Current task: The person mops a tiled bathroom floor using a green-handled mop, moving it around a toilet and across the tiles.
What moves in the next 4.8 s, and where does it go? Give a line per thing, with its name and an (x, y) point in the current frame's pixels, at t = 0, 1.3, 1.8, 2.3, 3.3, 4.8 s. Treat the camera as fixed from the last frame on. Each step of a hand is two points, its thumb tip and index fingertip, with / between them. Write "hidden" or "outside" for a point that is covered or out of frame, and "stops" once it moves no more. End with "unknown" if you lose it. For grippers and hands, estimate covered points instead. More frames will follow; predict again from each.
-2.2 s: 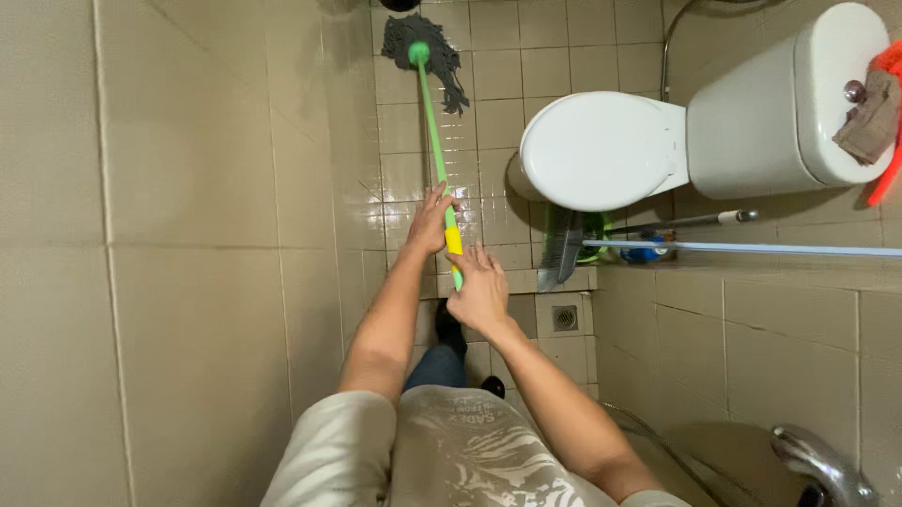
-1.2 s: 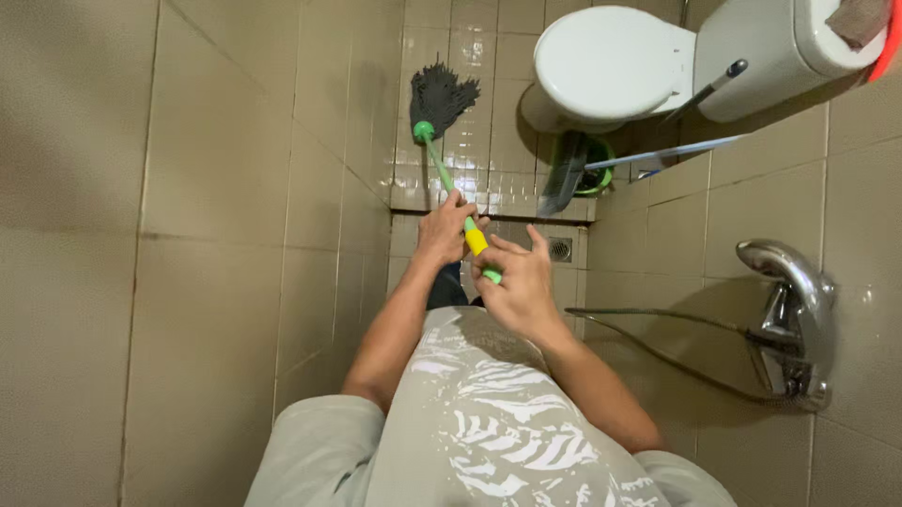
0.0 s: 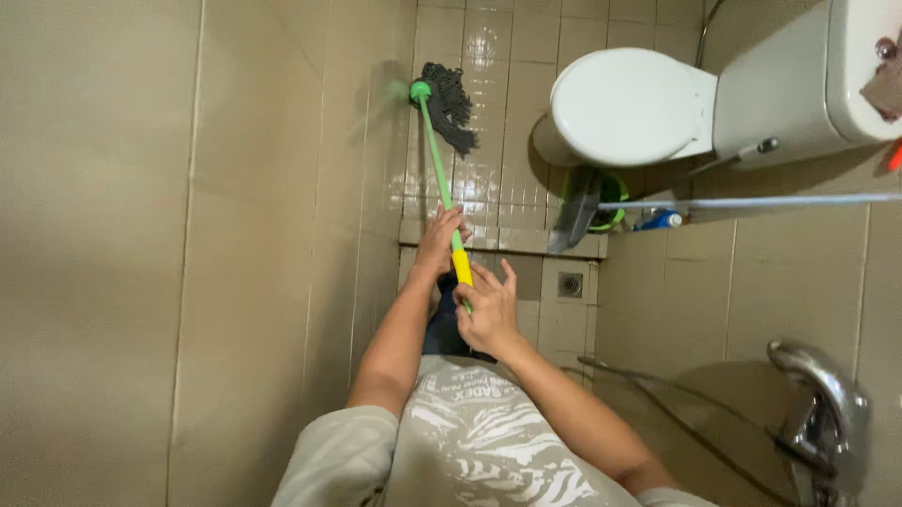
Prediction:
green-handled string mop: (441, 179) (457, 111) (475, 246) (472, 292) (479, 115) (544, 284)
left hand: (466, 233)/(461, 227) (481, 187)/(477, 176) (496, 302)/(499, 283) (501, 333)/(495, 323) (489, 191)/(489, 176) (543, 311)/(552, 272)
right hand: (462, 308)/(459, 300) (480, 245)/(477, 241) (492, 378)/(496, 373) (480, 436)/(491, 435) (468, 226)/(483, 218) (516, 386)/(541, 399)

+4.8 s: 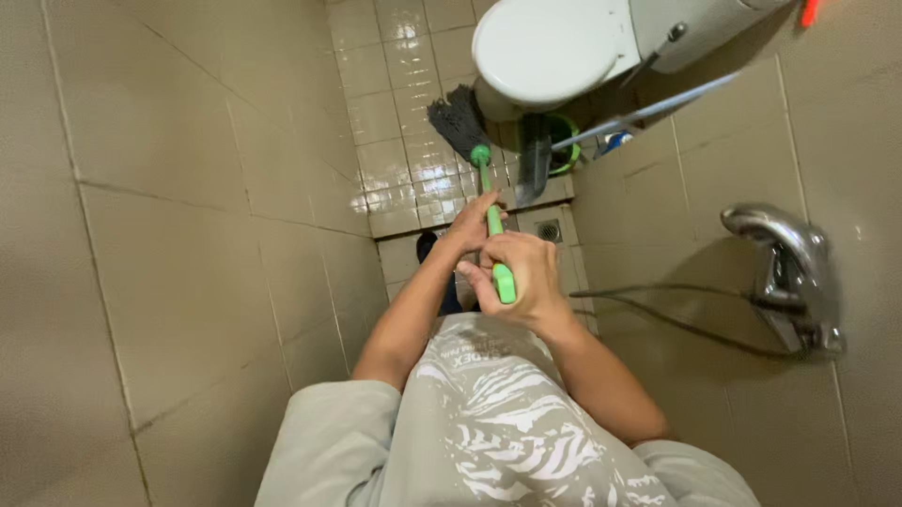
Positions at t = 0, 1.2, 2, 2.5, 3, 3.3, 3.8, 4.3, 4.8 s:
green-handled string mop: (488, 193) (471, 207) (552, 182) (539, 191) (457, 198) (431, 196) (452, 135) (472, 197) (462, 192)
left hand: (507, 232)/(505, 194) (499, 223)/(495, 204) (573, 213)/(567, 206) (553, 221)/(558, 204) (479, 216)/(478, 199) (449, 209)/(448, 202) (481, 172)/(470, 152) (500, 231)/(490, 217) (492, 244)/(481, 230)
right hand: (466, 269)/(492, 274) (614, 205)/(593, 226) (627, 221)/(613, 241) (650, 215)/(635, 227) (576, 195)/(568, 215) (495, 227)/(503, 233) (470, 227)/(478, 218) (485, 302)/(493, 290) (474, 303)/(470, 282)

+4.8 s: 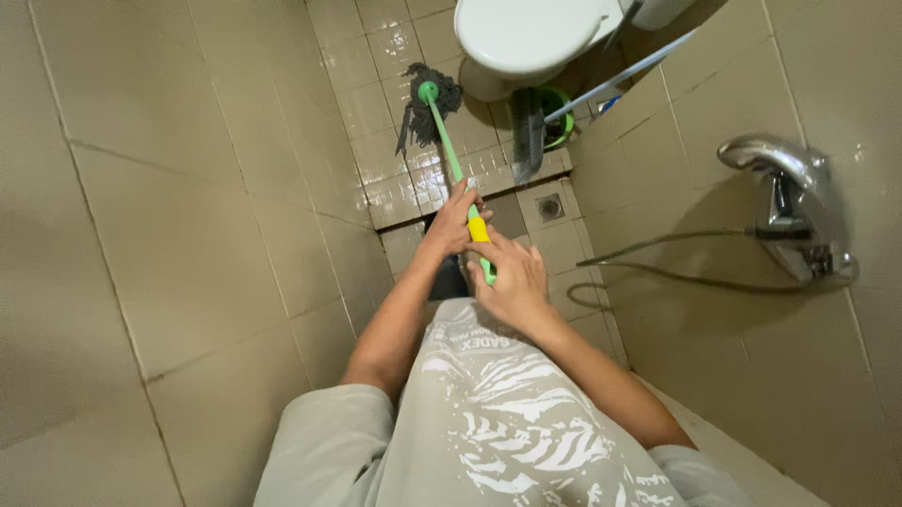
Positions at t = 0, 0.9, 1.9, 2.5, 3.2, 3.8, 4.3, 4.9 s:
green-handled string mop: (454, 165) outside outside (458, 125) (519, 138) (559, 141) (496, 173) (450, 183)
left hand: (489, 218)/(477, 206) (464, 69)/(457, 53) (464, 65)/(467, 52) (486, 161)/(485, 140) (542, 168)/(535, 165) (574, 179)/(564, 174) (515, 200)/(513, 189) (471, 197)/(472, 188)
right hand: (473, 268)/(468, 248) (437, 65)/(447, 63) (464, 55)/(472, 64) (599, 71)/(584, 120) (633, 137)/(616, 168) (645, 141)/(629, 171) (638, 152)/(616, 187) (575, 145)/(565, 180)

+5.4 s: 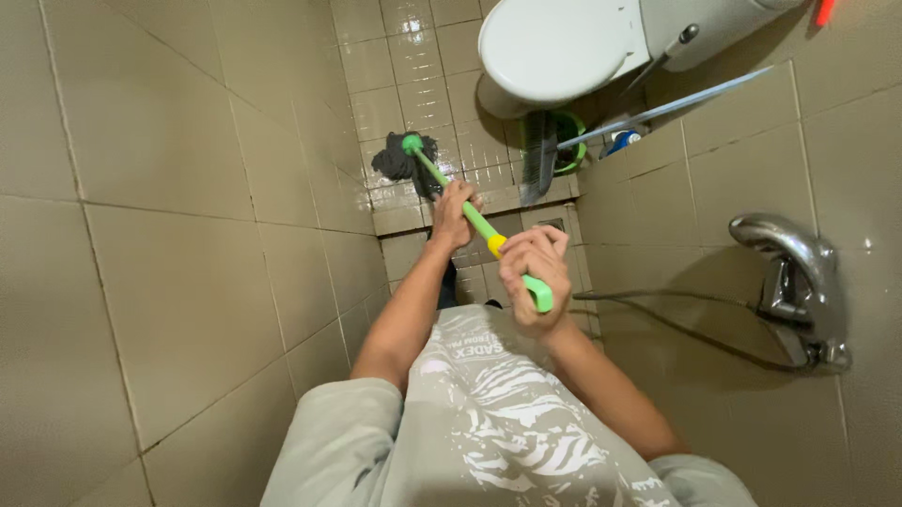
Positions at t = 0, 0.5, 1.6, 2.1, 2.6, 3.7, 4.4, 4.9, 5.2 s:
green-handled string mop: (454, 194) (425, 127) (400, 108) (410, 218) (409, 214) (353, 24) (353, 25) (398, 127) (426, 199)
left hand: (480, 202)/(472, 202) (453, 161)/(446, 146) (453, 156)/(441, 136) (463, 247)/(450, 240) (454, 256)/(446, 250) (397, 100)/(393, 86) (403, 124)/(396, 94) (437, 186)/(434, 169) (465, 242)/(454, 227)
right hand: (504, 269)/(512, 282) (452, 212)/(459, 208) (449, 175)/(456, 183) (463, 313)/(467, 280) (437, 337)/(442, 317) (393, 135)/(383, 122) (383, 153)/(388, 136) (413, 220)/(417, 216) (434, 295)/(442, 291)

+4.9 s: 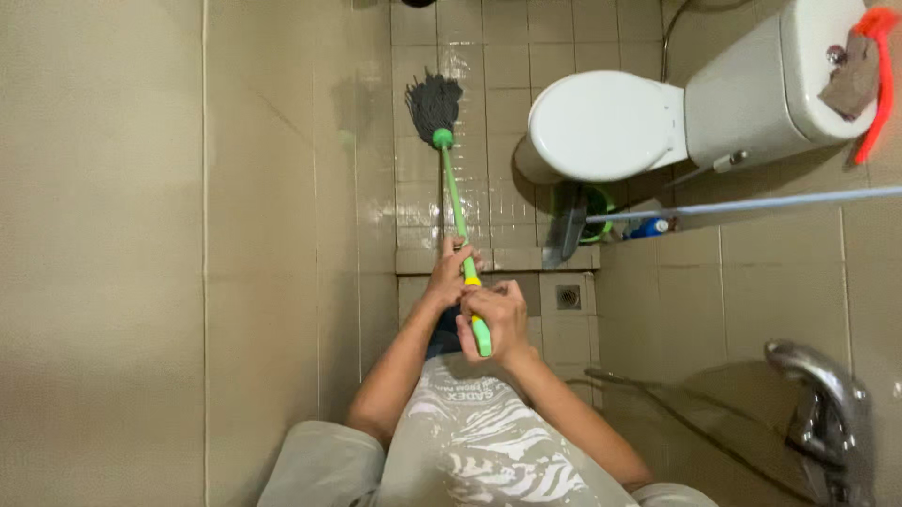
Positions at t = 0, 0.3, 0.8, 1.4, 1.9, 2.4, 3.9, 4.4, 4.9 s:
green-handled string mop: (458, 214) (478, 298) (481, 338) (476, 259) (462, 167) (457, 79) (507, 339) (512, 321) (521, 292)
left hand: (479, 266)/(478, 250) (502, 337)/(493, 318) (505, 382)/(500, 350) (498, 306)/(494, 296) (476, 239)/(475, 223) (466, 160)/(469, 138) (521, 354)/(521, 344) (524, 359)/(521, 341) (536, 321)/(527, 315)
right hand: (463, 321)/(470, 319) (479, 413)/(487, 412) (483, 477)/(486, 448) (486, 380)/(489, 366) (467, 293)/(467, 278) (463, 197)/(459, 166) (491, 458)/(503, 454) (512, 452)/(504, 426) (528, 410)/(523, 401)

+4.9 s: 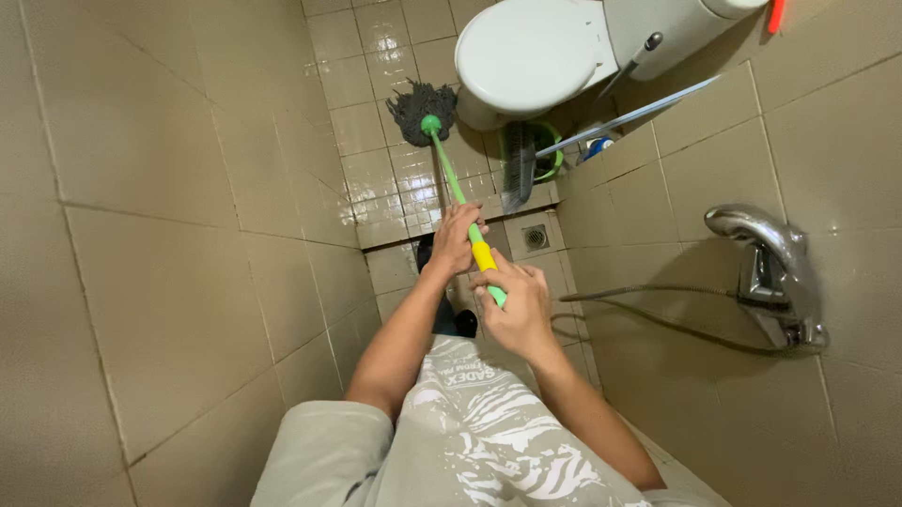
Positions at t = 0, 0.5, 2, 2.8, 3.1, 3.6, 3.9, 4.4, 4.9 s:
green-handled string mop: (458, 193) (432, 119) (430, 99) (454, 208) (449, 182) (447, 102) (452, 20) outside outside
left hand: (486, 227)/(476, 224) (455, 186)/(453, 167) (450, 172)/(450, 152) (466, 222)/(470, 226) (459, 218)/(456, 203) (458, 187)/(457, 171) (460, 114)/(457, 99) (452, 37)/(466, 27) (453, 56)/(455, 61)
right hand: (480, 292)/(474, 285) (449, 233)/(446, 226) (441, 200)/(446, 194) (451, 330)/(456, 325) (452, 290)/(452, 268) (442, 209)/(444, 191) (445, 122)/(447, 105) (450, 42)/(456, 20) (440, 101)/(434, 76)

